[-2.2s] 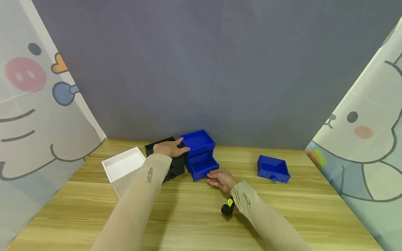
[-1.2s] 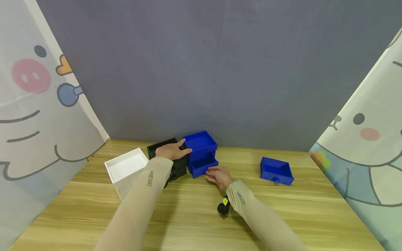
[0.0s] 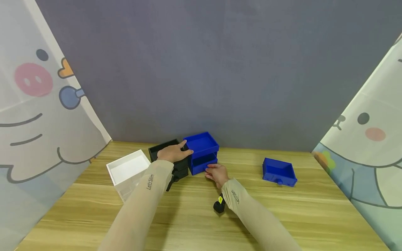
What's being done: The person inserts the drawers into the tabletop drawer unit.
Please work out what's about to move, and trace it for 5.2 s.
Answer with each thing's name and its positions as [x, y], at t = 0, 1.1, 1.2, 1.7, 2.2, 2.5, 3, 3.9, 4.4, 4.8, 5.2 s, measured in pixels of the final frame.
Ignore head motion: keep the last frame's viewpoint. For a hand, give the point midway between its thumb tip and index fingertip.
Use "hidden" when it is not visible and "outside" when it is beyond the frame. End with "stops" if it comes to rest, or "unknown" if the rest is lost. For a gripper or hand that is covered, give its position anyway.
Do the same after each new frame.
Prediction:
small blue plastic drawer: [280, 172] [280, 172] [280, 172] [280, 172] [280, 172] [279, 172] [279, 170] [278, 171] [274, 170] [265, 168] [253, 168]
right hand: [205, 170] [238, 180] [245, 182] [282, 190] [284, 185] [283, 184] [280, 183] [280, 183] [280, 181] [272, 181] [260, 180]

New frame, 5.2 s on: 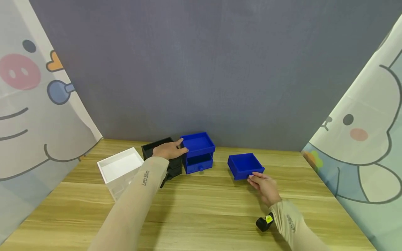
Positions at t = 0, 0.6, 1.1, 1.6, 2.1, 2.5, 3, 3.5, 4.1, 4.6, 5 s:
small blue plastic drawer: [246, 166] [224, 168] [213, 168] [208, 168] [206, 168] [205, 170] [206, 168] [204, 168] stops
right hand: [252, 178] [230, 181] [218, 180] [211, 181] [209, 182] [208, 183] [209, 181] [207, 178] [206, 178] [205, 177] [203, 174]

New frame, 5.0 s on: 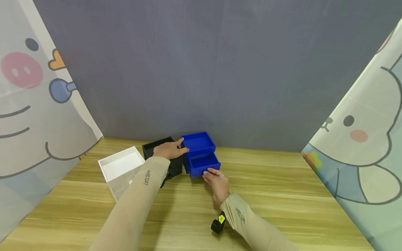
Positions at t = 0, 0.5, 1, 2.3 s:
small blue plastic drawer: [203, 165] [203, 164] [203, 163] [201, 156]
right hand: [204, 174] [203, 174] [204, 171] [200, 162]

